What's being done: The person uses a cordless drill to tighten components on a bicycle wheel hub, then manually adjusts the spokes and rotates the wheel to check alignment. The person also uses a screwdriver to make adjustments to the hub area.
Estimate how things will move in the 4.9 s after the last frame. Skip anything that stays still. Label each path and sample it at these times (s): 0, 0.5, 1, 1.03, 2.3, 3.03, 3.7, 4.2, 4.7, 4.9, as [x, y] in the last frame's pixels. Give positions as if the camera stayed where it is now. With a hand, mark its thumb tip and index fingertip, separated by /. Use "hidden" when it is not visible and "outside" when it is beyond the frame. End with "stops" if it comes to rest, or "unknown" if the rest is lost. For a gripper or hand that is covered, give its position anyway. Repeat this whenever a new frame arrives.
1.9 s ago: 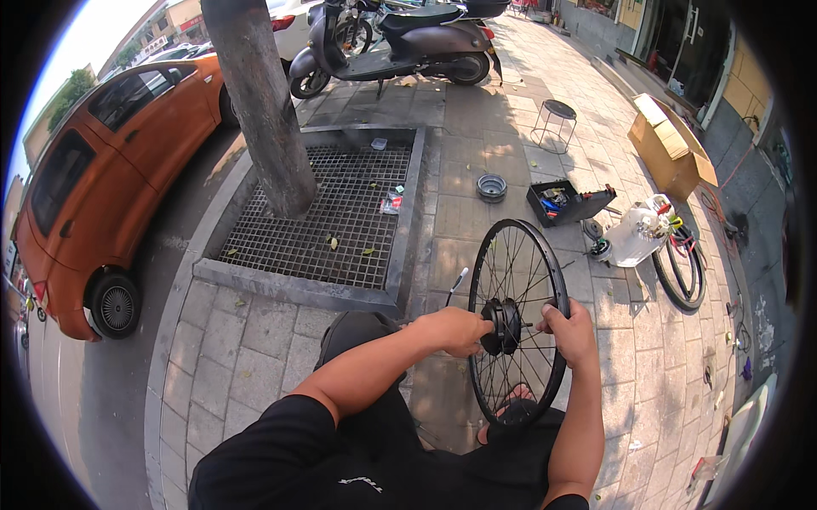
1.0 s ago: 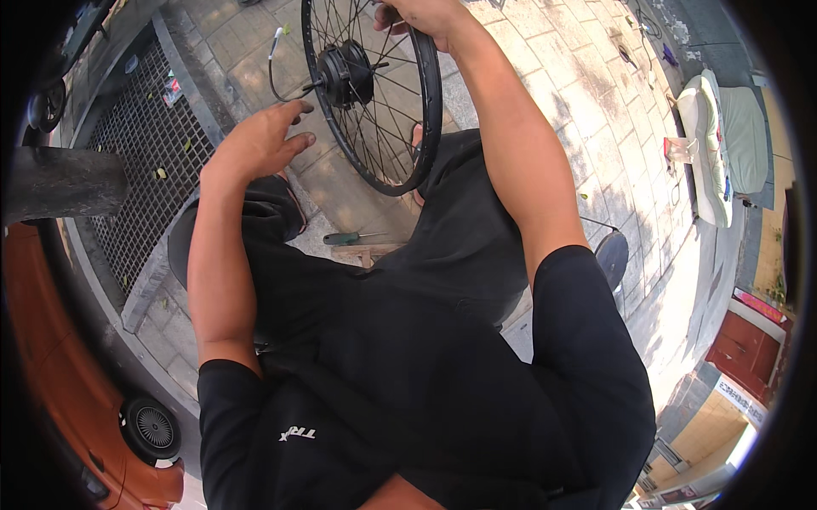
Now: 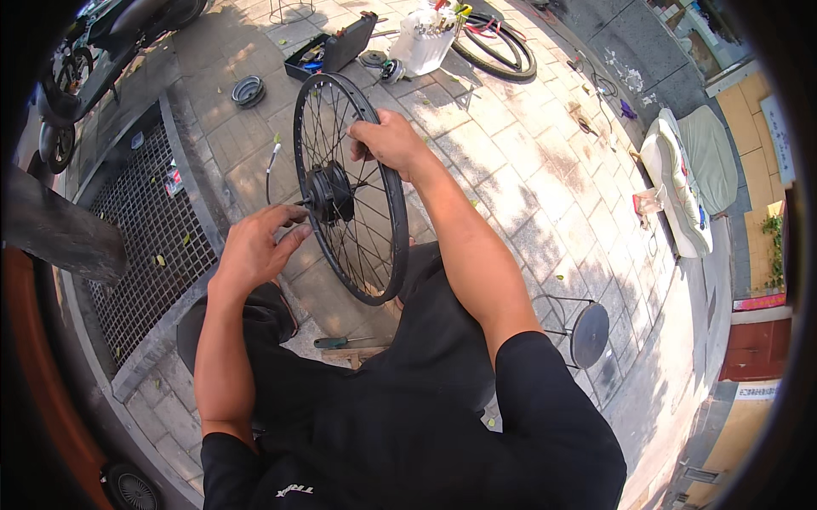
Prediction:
black spoked bicycle wheel with hub motor: [345, 191] [333, 189] [340, 187] [339, 187] [328, 191] [329, 194] [329, 232] [271, 228] [285, 229] [264, 240]
right hand: [351, 129]/[355, 134] [340, 130]/[344, 134] [337, 132]/[341, 139] [337, 132]/[341, 138] [343, 126]/[346, 135] [313, 115]/[323, 117] [302, 189]/[318, 180] [479, 316]/[476, 320] [438, 331]/[438, 331] [431, 325]/[433, 323]

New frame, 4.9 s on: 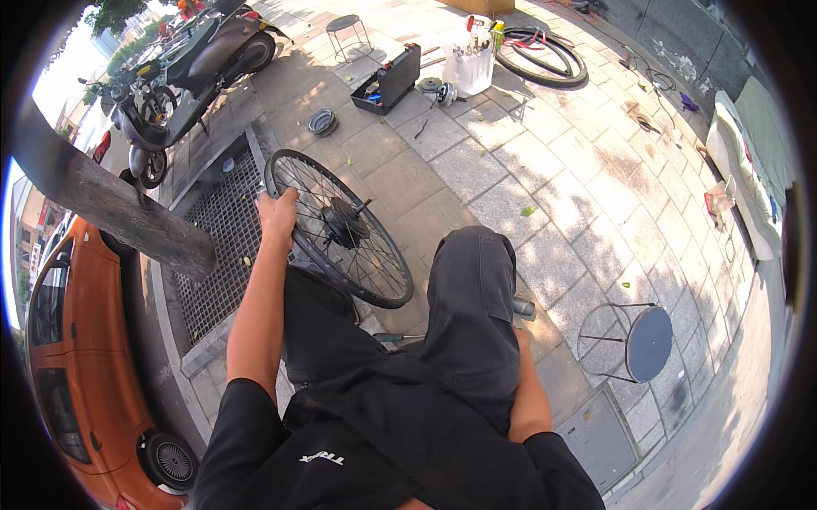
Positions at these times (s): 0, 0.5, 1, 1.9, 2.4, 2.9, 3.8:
black spoked bicycle wheel with hub motor: [340, 227] [353, 218] [354, 218] [358, 219] [367, 209] [368, 204] [366, 202]
left hand: [291, 192]/[283, 193] [315, 183]/[305, 184] [313, 184]/[312, 183] [334, 162]/[363, 176] [249, 191]/[270, 183] [243, 195]/[263, 188] [244, 195]/[265, 188]
right hand: [502, 334]/[506, 333] [516, 327]/[517, 323] [515, 326]/[515, 326] [365, 244]/[381, 210] [391, 202]/[402, 197] [393, 190]/[398, 183] [387, 185]/[394, 181]

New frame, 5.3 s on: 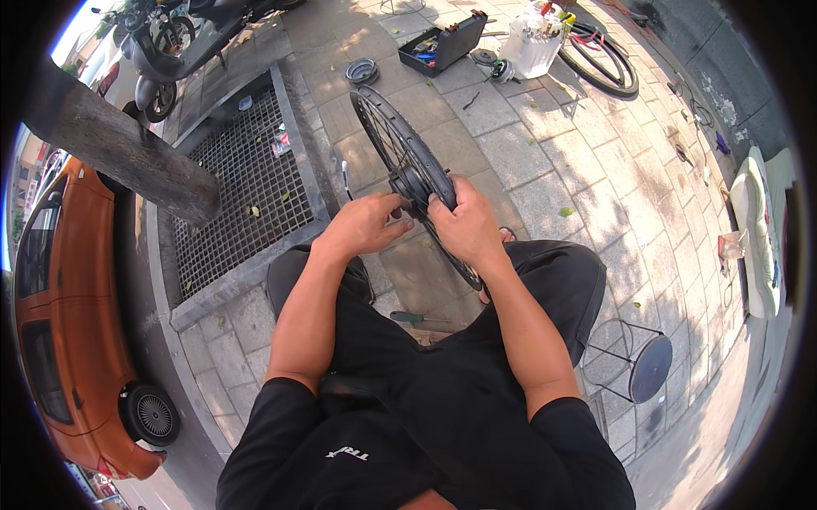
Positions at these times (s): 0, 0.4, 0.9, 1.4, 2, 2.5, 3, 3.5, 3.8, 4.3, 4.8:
black spoked bicycle wheel with hub motor: [416, 185] [384, 184] [374, 195] [351, 176] [430, 167] [445, 182] stops
left hand: [409, 225]/[406, 207] [410, 221]/[405, 202] [409, 228]/[404, 212] [408, 235]/[402, 219] [429, 250]/[424, 231] [440, 258]/[436, 239] [572, 289]/[588, 267] [529, 347]/[554, 341] [467, 297]/[466, 287] [470, 305]/[480, 289] [454, 298]/[466, 284]
right hand: [435, 198]/[441, 191] [412, 240]/[419, 225] [412, 226]/[418, 218] [426, 158]/[428, 151] [526, 147]/[527, 154] [527, 175]/[535, 185] [567, 142]/[576, 145] [556, 124]/[561, 133] [618, 60]/[574, 48] [713, 380]/[703, 325] [608, 252]/[567, 179]

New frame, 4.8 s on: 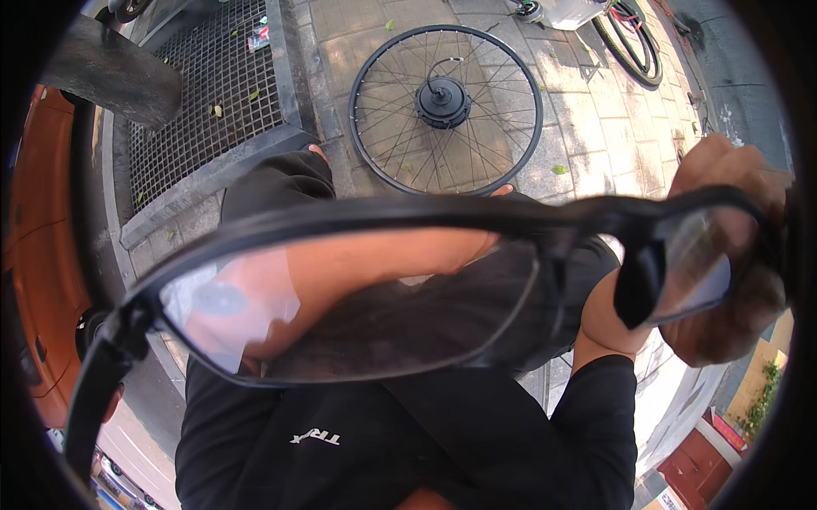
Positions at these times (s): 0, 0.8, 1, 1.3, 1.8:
black-framed eyeglasses: [472, 287] [471, 161] [469, 174] [469, 188] [468, 206]
left hand: [439, 241]/[454, 227] [408, 197]/[400, 182] [426, 170]/[426, 159] [449, 194]/[440, 204] [452, 209]/[435, 208]
right hand: [731, 329]/[727, 220] [530, 152]/[530, 146] [518, 161]/[515, 155] [515, 177]/[505, 161] [519, 187]/[504, 199]

